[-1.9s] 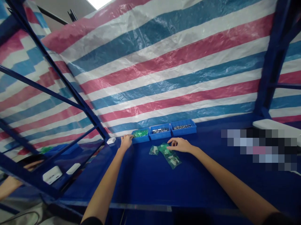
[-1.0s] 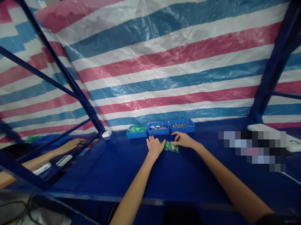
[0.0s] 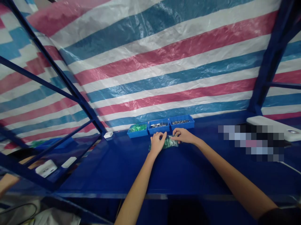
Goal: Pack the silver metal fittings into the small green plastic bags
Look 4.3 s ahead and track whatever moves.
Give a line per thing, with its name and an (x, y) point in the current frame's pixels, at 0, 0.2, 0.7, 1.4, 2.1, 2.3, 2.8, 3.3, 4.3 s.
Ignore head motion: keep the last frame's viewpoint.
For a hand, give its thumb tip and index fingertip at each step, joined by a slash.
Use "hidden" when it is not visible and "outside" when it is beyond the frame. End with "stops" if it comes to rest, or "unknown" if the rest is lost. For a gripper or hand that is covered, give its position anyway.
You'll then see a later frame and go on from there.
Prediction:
small green plastic bag: (173, 142) (167, 135) (163, 133) (159, 141) (156, 148) (153, 151) (153, 157) (157, 153) (140, 128)
left hand: (167, 135)/(166, 139) (168, 133)/(167, 134) (167, 133)/(165, 131) (167, 137)/(168, 137) (168, 136)/(167, 135) (165, 138)/(164, 138) (164, 146)/(164, 146) (166, 147)/(166, 146) (141, 127)/(141, 126)
right hand: (171, 139)/(173, 137) (168, 132)/(171, 132) (169, 133)/(170, 132) (172, 136)/(173, 138) (170, 139)/(172, 134) (171, 140)/(171, 135) (174, 140)/(174, 138) (173, 140)/(172, 139) (171, 138)/(170, 139)

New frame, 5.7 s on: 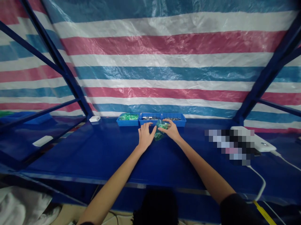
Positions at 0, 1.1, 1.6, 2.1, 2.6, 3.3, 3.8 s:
small green plastic bag: (163, 126) (134, 116) (132, 111) (133, 115) hidden hidden hidden
small green plastic bag: (159, 135) (159, 135) (159, 135) (159, 135) (157, 134) (158, 128) (152, 125)
left hand: (156, 128)/(155, 125) (136, 116)/(136, 115) (132, 110)/(134, 109) (133, 114)/(135, 113) (137, 113)/(135, 115) (157, 130)/(157, 130) (153, 125)/(153, 128)
right hand: (158, 129)/(162, 121) (163, 126)/(161, 122) (160, 127)/(158, 126) (159, 130)/(158, 132) (155, 135)/(156, 130) (158, 128)/(160, 123) (154, 130)/(154, 128)

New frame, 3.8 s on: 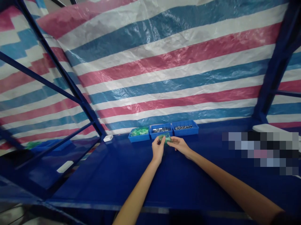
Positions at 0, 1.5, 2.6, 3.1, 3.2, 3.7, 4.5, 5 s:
small green plastic bag: (165, 138) (141, 134) (143, 131) hidden hidden hidden hidden hidden
left hand: (165, 137)/(166, 139) (144, 135)/(145, 133) (141, 133)/(144, 130) (146, 132)/(146, 129) (147, 132)/(147, 130) (142, 132)/(138, 126) (145, 134)/(143, 132) (145, 132)/(143, 129)
right hand: (168, 142)/(167, 140) (172, 138)/(170, 135) (171, 138)/(169, 138) (170, 140)/(168, 140) (169, 141)/(168, 140) (166, 150)/(165, 146) (166, 151)/(164, 148) (164, 155)/(160, 149)

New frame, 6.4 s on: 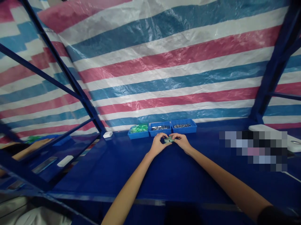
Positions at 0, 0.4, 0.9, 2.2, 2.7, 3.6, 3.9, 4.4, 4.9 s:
small green plastic bag: (168, 140) (138, 127) (135, 129) hidden hidden hidden hidden hidden hidden
blue plastic bin: (183, 127) (183, 127) (183, 127) (183, 127) (183, 127) (182, 128) (186, 132) (190, 137) (190, 136)
pile of silver metal fittings: (182, 126) (182, 126) (182, 126) (182, 126) (182, 126) (180, 127) (184, 131) (191, 137) hidden
left hand: (171, 142)/(168, 139) (140, 127)/(139, 126) (134, 130)/(135, 131) (144, 138)/(144, 131) (147, 139)/(146, 130) (165, 145)/(166, 146) (166, 145)/(167, 146) (187, 136)/(187, 128) (189, 141)/(183, 132)
right hand: (170, 138)/(172, 139) (168, 136)/(168, 132) (167, 137)/(166, 133) (177, 136)/(175, 135) (177, 137)/(174, 135) (185, 131)/(185, 124) (190, 127)/(189, 131) (198, 134)/(193, 133) (186, 132)/(185, 130)

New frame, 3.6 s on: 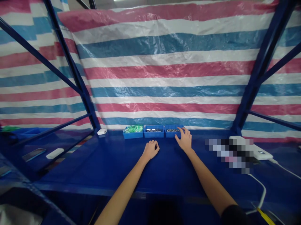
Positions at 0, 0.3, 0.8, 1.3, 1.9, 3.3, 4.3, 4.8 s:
blue plastic bin: (174, 132) (177, 136) (180, 141) (180, 139) (175, 136) (190, 127) (182, 130) (178, 131)
pile of silver metal fittings: (172, 131) (176, 135) (181, 141) hidden hidden (175, 147) stops
left hand: (157, 146)/(158, 148) (158, 146)/(159, 147) (178, 139)/(178, 133) (179, 144)/(175, 136) (178, 145)/(174, 138) (180, 144)/(180, 142) (159, 136)/(159, 130) (160, 137)/(160, 134)
right hand: (176, 136)/(177, 129) (181, 132)/(180, 136) (187, 139)/(183, 138) (177, 136)/(177, 134) (176, 137)/(174, 130) (193, 125)/(196, 125) (183, 133)/(183, 131) (182, 135)/(178, 132)

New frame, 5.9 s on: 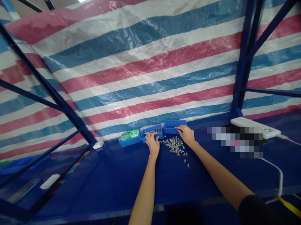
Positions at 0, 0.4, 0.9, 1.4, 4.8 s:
blue plastic bin: (175, 128) (173, 130) (176, 129) (175, 129) (184, 125)
blue plastic bin: (152, 134) (151, 133) (152, 134) (152, 134) (156, 140)
right hand: (178, 129)/(174, 128) (179, 132)/(174, 130) (184, 130)/(178, 128) (181, 133)/(178, 129) (157, 152)/(152, 142)

